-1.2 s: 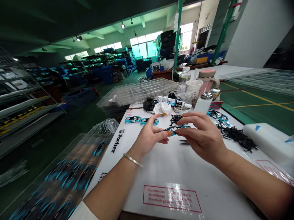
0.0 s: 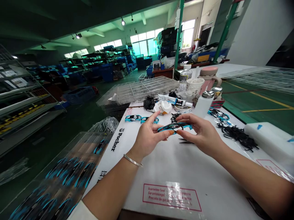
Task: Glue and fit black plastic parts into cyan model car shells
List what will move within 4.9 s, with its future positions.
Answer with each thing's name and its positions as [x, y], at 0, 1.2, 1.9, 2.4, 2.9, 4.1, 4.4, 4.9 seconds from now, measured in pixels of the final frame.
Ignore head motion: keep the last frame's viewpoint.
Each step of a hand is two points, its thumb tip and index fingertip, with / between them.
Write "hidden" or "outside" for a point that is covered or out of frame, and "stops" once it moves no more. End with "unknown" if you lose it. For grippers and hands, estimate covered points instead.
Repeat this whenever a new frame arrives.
left hand: [175, 131]/[160, 111] [174, 131]/[157, 109] [177, 135]/[162, 110] [176, 135]/[161, 110] [174, 132]/[160, 111] [176, 130]/[165, 116] [174, 130]/[164, 115] [175, 131]/[163, 113]
right hand: [176, 131]/[177, 121] [174, 129]/[173, 121] [176, 131]/[175, 119] [176, 131]/[175, 119] [180, 126]/[176, 116] [184, 128]/[179, 131] [183, 129]/[179, 131] [180, 132]/[180, 125]

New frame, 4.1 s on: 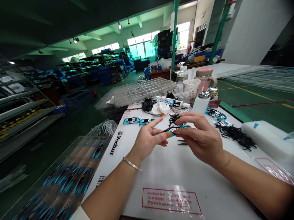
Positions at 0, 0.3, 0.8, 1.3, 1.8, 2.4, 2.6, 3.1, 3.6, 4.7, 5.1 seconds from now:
cyan model car shell: [175, 130] [173, 130] [170, 129] [171, 127] [171, 128] [173, 128] [172, 128] [172, 128] [171, 128] [169, 127] [157, 122]
left hand: [173, 132]/[163, 118] [172, 133]/[162, 117] [172, 134]/[161, 115] [172, 134]/[160, 114] [170, 133]/[160, 114] [171, 134]/[160, 114] [172, 134]/[161, 114] [172, 134]/[162, 115] [171, 135]/[161, 114] [170, 133]/[160, 114] [161, 126]/[152, 112]
right hand: [181, 130]/[176, 134] [180, 131]/[176, 133] [178, 134]/[177, 127] [189, 124]/[187, 116] [190, 122]/[187, 116] [181, 128]/[179, 121] [180, 129]/[177, 123] [180, 129]/[177, 124] [186, 127]/[178, 121] [185, 125]/[189, 121] [195, 116]/[198, 120]

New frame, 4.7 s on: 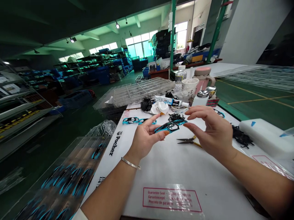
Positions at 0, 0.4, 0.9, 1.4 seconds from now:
cyan model car shell: [170, 126] [157, 121] [157, 118] [157, 118]
left hand: [171, 132]/[160, 114] [161, 126]/[153, 112] [160, 125]/[149, 112] [159, 125]/[148, 111]
right hand: [186, 124]/[190, 120] [195, 115]/[198, 120] [193, 112]/[202, 123] [192, 113]/[195, 117]

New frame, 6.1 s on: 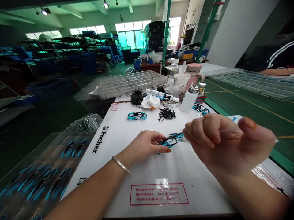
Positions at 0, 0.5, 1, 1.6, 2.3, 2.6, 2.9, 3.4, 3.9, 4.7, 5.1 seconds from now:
cyan model car shell: [169, 142] [169, 142] [169, 142] [169, 142] [169, 142] [169, 142] [169, 141] [169, 140] [170, 141] [177, 143] [181, 146]
clear glue syringe with blue tip: [216, 136] [212, 140] [211, 140] [211, 141] [211, 140] [211, 139] [210, 139] [244, 117] outside outside [223, 124]
left hand: [173, 152]/[171, 142] [173, 153]/[171, 142] [174, 153]/[171, 142] [173, 152]/[171, 142] [172, 152]/[170, 141] [172, 152]/[171, 141] [173, 152]/[171, 141] [172, 152]/[167, 140] [173, 152]/[169, 140] [168, 145]/[174, 136] [167, 143]/[177, 140]
right hand: [244, 117]/[222, 144] [232, 132]/[215, 146] [224, 133]/[209, 148] [225, 133]/[210, 149] [223, 130]/[210, 146] [223, 129]/[211, 146] [223, 127]/[210, 146] outside/[255, 118] outside unknown

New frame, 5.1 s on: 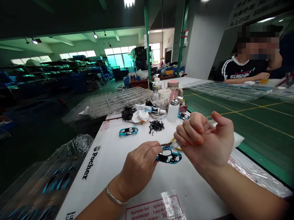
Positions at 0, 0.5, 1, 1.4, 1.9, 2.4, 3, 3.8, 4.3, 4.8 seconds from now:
cyan model car shell: [167, 156] [169, 157] [169, 157] [168, 157] [168, 157] [167, 156] [161, 149] [151, 140] [148, 136] [143, 132]
clear glue syringe with blue tip: [195, 132] [195, 133] [195, 133] [196, 132] [196, 133] [196, 133] [253, 110] [237, 122] stops
left hand: [155, 155]/[163, 151] [159, 156]/[164, 154] [159, 156]/[163, 154] [158, 155]/[162, 154] [157, 154]/[162, 154] [156, 154]/[161, 154] [154, 153]/[154, 145] [151, 147]/[143, 136] [150, 148]/[141, 134] [146, 144]/[135, 131]
right hand: [210, 113]/[203, 134] [208, 119]/[205, 137] [207, 119]/[205, 136] [209, 120]/[207, 137] [209, 119]/[207, 137] [209, 119]/[206, 138] [244, 99]/[249, 105] [196, 132]/[195, 135] [193, 136]/[195, 135] [196, 132]/[189, 131]

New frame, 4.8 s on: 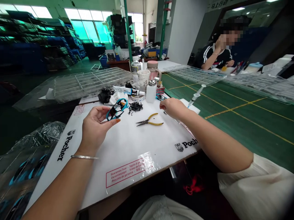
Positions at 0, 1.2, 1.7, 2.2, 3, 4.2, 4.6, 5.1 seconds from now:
cyan model car shell: [118, 109] [113, 110] [120, 114] [121, 115] [123, 117] [126, 119] [126, 120] [124, 117]
small black plastic part: hidden [129, 108] [132, 107] [131, 108] [131, 109] [125, 118] [124, 119] [123, 116]
left hand: [121, 119]/[109, 109] [118, 118]/[107, 108] [123, 123]/[113, 107] [123, 124]/[113, 107] [125, 125]/[115, 111] [128, 125]/[120, 111] [128, 124]/[119, 111] [126, 120]/[116, 107]
right hand: [167, 108]/[163, 109] [128, 110]/[131, 109] [133, 107]/[135, 105] [134, 105]/[144, 109] [132, 115]/[131, 109] [129, 119]/[127, 122] [130, 118]/[128, 122] [129, 116]/[126, 116]

